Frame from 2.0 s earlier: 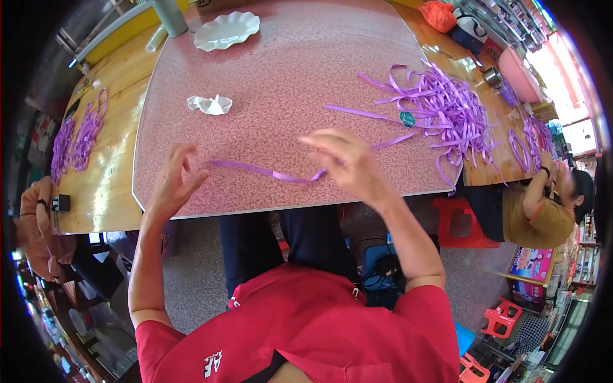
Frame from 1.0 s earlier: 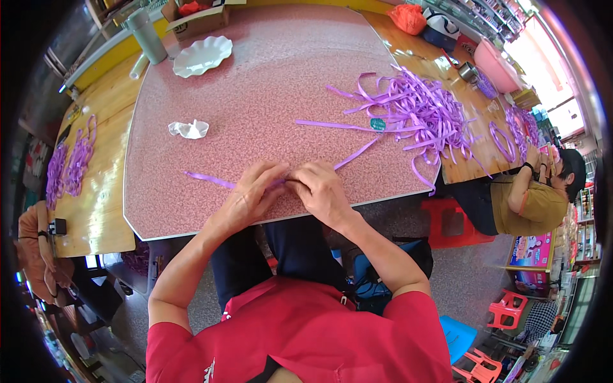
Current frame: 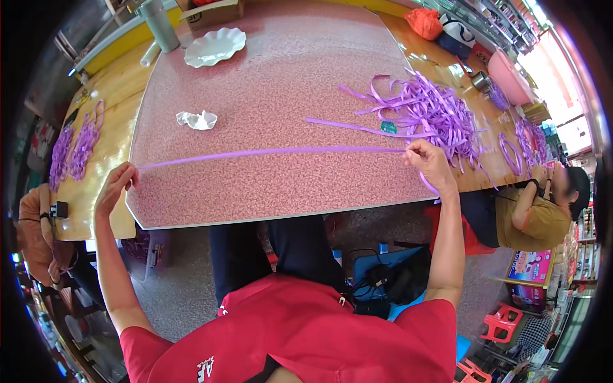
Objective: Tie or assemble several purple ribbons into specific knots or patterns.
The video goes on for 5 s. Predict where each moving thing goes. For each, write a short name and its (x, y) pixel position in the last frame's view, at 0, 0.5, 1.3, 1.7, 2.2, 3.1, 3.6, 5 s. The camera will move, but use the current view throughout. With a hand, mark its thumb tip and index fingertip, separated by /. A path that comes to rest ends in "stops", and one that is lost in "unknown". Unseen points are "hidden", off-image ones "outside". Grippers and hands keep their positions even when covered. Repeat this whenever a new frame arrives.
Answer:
purple satin ribbon with clasp: (273, 150) (274, 150) (268, 144) (293, 151) (293, 187) (291, 189) (289, 187) (288, 176)
left hand: (132, 168)/(135, 178) (233, 173)/(245, 169) (235, 137)/(253, 122) (175, 146)/(187, 131) (276, 167)/(286, 158) (277, 174)/(282, 171) (279, 178)/(285, 172) (282, 183)/(285, 176)
right hand: (407, 154)/(407, 153) (397, 163)/(390, 150) (436, 174)/(425, 158) (471, 171)/(465, 166) (314, 163)/(304, 152) (290, 176)/(290, 154) (299, 171)/(290, 162) (289, 191)/(287, 184)

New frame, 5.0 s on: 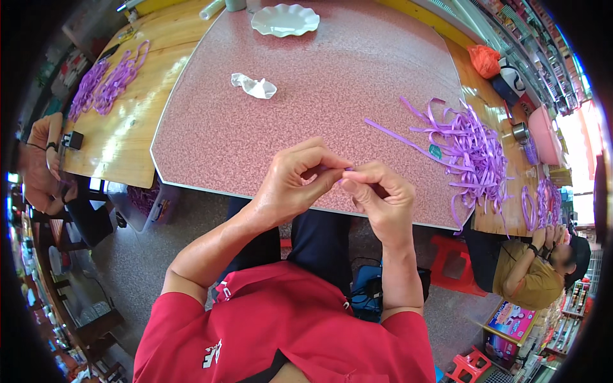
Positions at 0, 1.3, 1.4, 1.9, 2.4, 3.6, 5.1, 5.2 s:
purple satin ribbon with clasp: (406, 142) (406, 142) (406, 142) (406, 142) (406, 142) (421, 174) (414, 179) (413, 178)
left hand: (338, 175)/(344, 170) (346, 184)/(347, 174) (347, 187)/(348, 177) (346, 184)/(350, 174) (346, 181)/(349, 175) (333, 137)/(330, 136) (313, 145)/(314, 141) (317, 148)/(318, 142)
right hand: (345, 185)/(346, 178) (359, 185)/(365, 177) (359, 187)/(365, 179) (354, 187)/(360, 176) (357, 183)/(360, 168) (351, 142)/(354, 133) (330, 153)/(328, 151) (331, 153)/(329, 152)

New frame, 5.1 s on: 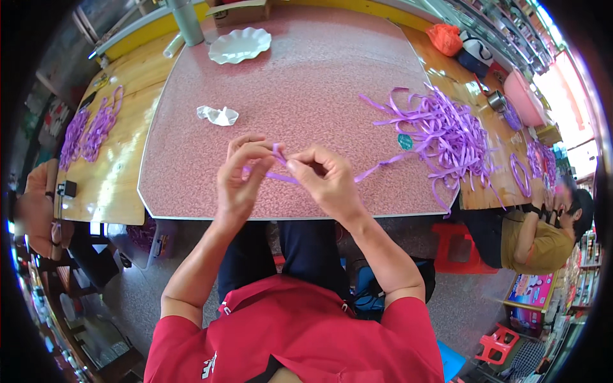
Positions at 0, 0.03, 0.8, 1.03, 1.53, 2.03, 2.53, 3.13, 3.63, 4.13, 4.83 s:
purple satin ribbon with clasp: (369, 172) (369, 172) (364, 170) (370, 167) (374, 173) (319, 158) (365, 166) (342, 170) (338, 172) (358, 166) (356, 187)
left hand: (272, 161)/(272, 157) (277, 163)/(276, 158) (278, 161)/(283, 163) (271, 155)/(282, 160) (297, 168)/(295, 154) (283, 167)/(280, 162) (273, 177)/(272, 170) (255, 182)/(262, 162) (250, 180)/(251, 171) (244, 170)/(252, 173) (260, 193)/(260, 185)
right hand: (290, 166)/(289, 164) (291, 165)/(290, 164) (299, 165)/(297, 164) (308, 161)/(308, 161) (313, 156)/(312, 151) (334, 147)/(335, 148) (291, 172)/(290, 168) (266, 169)/(263, 176) (263, 172)/(261, 182) (287, 163)/(286, 161) (272, 170)/(275, 179)

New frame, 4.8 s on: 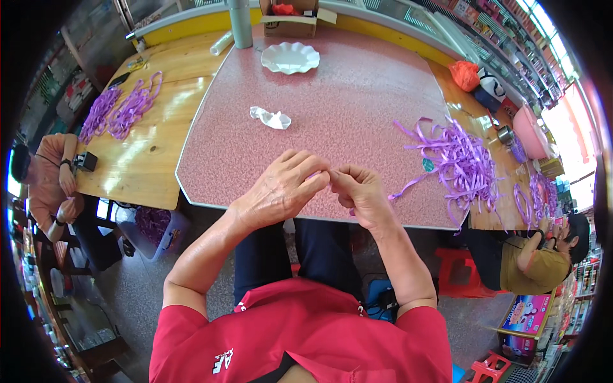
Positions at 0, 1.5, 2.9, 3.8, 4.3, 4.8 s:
purple satin ribbon with clasp: (399, 193) (396, 180) (399, 176) (402, 174) (405, 174) (408, 171)
left hand: (316, 190)/(321, 183) (326, 167)/(323, 159) (331, 163)/(326, 156) (333, 163)/(329, 163) stops
right hand: (332, 171)/(331, 180) (337, 163)/(337, 160) (342, 162)/(340, 160) (342, 164)/(341, 157) (345, 168)/(342, 159) (351, 172)/(348, 163)

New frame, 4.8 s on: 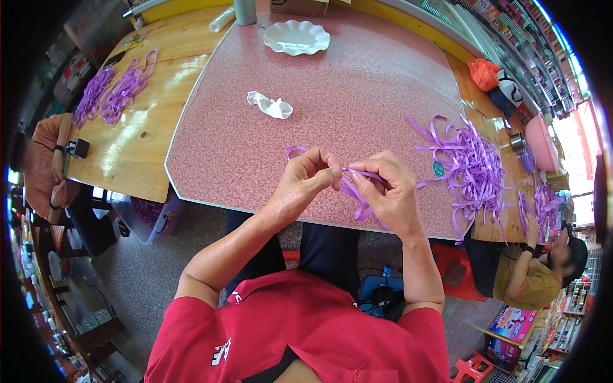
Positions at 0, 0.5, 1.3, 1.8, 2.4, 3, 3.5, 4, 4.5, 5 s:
purple satin ribbon with clasp: (420, 185) (420, 188) (430, 154) (392, 166) (422, 173) (402, 171) (406, 171) (421, 171) (408, 171) (414, 177)
left hand: (339, 168)/(336, 169) (329, 186)/(330, 180) (354, 163)/(357, 157) (282, 158)/(281, 157) (306, 162)/(299, 169) (322, 163)/(316, 172) (323, 173)/(329, 160) (323, 171)/(321, 168) (312, 154)/(317, 155) (329, 165)/(333, 160)
right hand: (357, 178)/(354, 168) (355, 182)/(355, 178) (524, 153)/(520, 143) (478, 159)/(481, 156) (353, 163)/(346, 153) (328, 172)/(327, 166) (336, 172)/(339, 169) (347, 173)/(347, 166) (337, 174)/(340, 170) (347, 156)/(341, 164)

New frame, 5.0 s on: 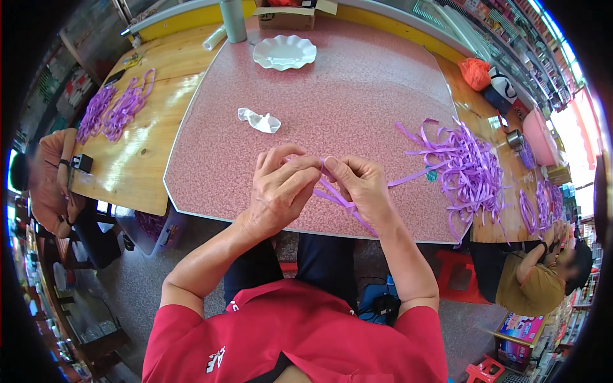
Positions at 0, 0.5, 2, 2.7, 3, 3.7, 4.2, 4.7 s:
right hand: (330, 166)/(325, 174) (318, 174)/(318, 166) (325, 173)/(325, 169) (330, 164)/(329, 161) (330, 164)/(328, 168) (336, 163)/(329, 162) (329, 169)/(327, 165) (335, 177)/(334, 165)

